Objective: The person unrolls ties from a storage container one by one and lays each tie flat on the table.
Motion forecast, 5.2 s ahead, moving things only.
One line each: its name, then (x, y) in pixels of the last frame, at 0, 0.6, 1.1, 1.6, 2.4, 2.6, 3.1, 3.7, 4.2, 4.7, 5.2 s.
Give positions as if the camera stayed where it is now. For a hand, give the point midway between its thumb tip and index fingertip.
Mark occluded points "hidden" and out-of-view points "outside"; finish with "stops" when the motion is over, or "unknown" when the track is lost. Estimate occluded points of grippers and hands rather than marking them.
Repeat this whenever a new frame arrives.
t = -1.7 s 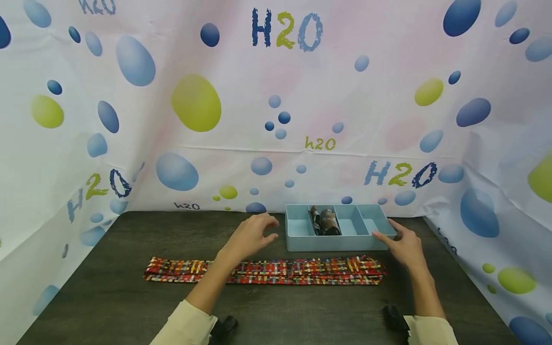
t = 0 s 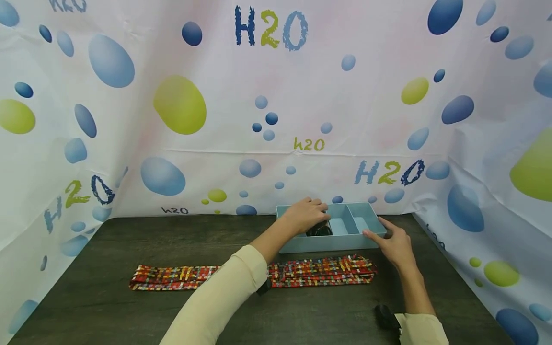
brown floral tie: (320, 228) (319, 228) (318, 227) (319, 225) (318, 219) (318, 218) (314, 212) (309, 219) (301, 222) (293, 233) (282, 262)
left hand: (322, 221) (320, 223) (317, 225) (316, 223) (313, 218) (314, 215) (314, 199) (306, 204) (299, 208) (294, 227) (285, 255)

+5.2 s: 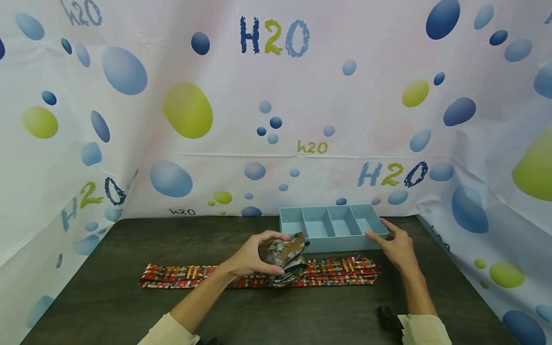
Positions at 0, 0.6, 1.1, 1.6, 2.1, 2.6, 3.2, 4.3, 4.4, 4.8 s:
brown floral tie: (285, 260) (276, 293) (274, 313) (273, 313) (276, 312) (275, 312) (269, 313) (270, 302) stops
left hand: (288, 254) (279, 293) (276, 315) (274, 317) (275, 317) (276, 317) (267, 309) (257, 282) (258, 281) (270, 297)
right hand: (376, 226) (376, 225) (377, 226) (377, 224) (377, 224) (328, 250) (289, 298) (289, 304) (294, 301) (295, 309)

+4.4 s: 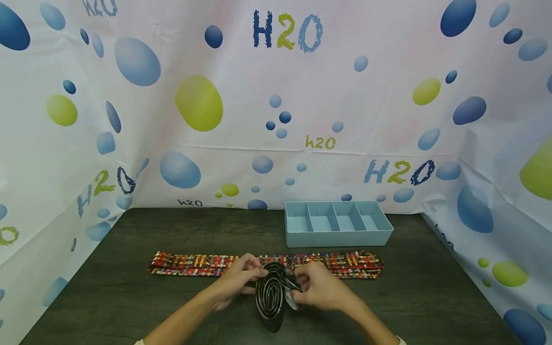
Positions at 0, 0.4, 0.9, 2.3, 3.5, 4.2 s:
left hand: (263, 272) (275, 288) (262, 273) (259, 291) (258, 307) (261, 295)
right hand: (299, 292) (299, 300) (304, 303) (301, 299) (311, 303) (310, 302)

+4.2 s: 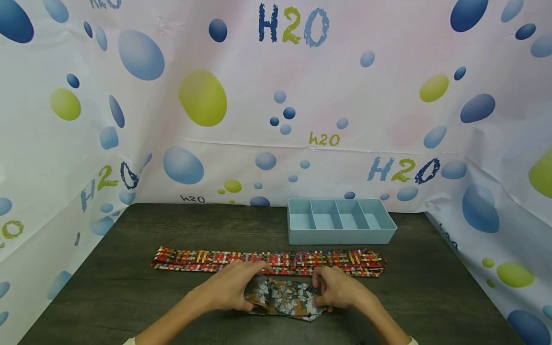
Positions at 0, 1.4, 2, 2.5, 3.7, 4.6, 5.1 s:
brown floral tie: (283, 297) (261, 295) (261, 295) (261, 294) (246, 294) stops
left hand: (263, 291) (213, 288) (214, 291) (215, 289) (182, 285) stops

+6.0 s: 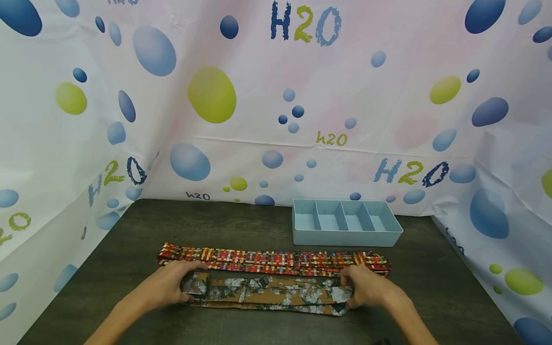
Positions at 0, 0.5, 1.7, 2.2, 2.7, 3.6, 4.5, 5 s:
brown floral tie: (267, 292) (265, 291) (250, 292) (251, 293) (240, 293) (232, 292) (225, 293) (224, 293)
left hand: (200, 287) (201, 282) (167, 288) (170, 282) (135, 282) (122, 282) (105, 285) (103, 294)

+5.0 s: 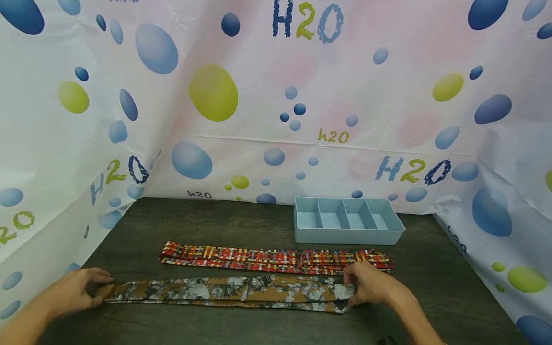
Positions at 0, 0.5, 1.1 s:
brown floral tie: (227, 291) (232, 292) (270, 289)
left hand: (106, 293) (108, 292) (147, 284)
right hand: (347, 298) (354, 292) (396, 289)

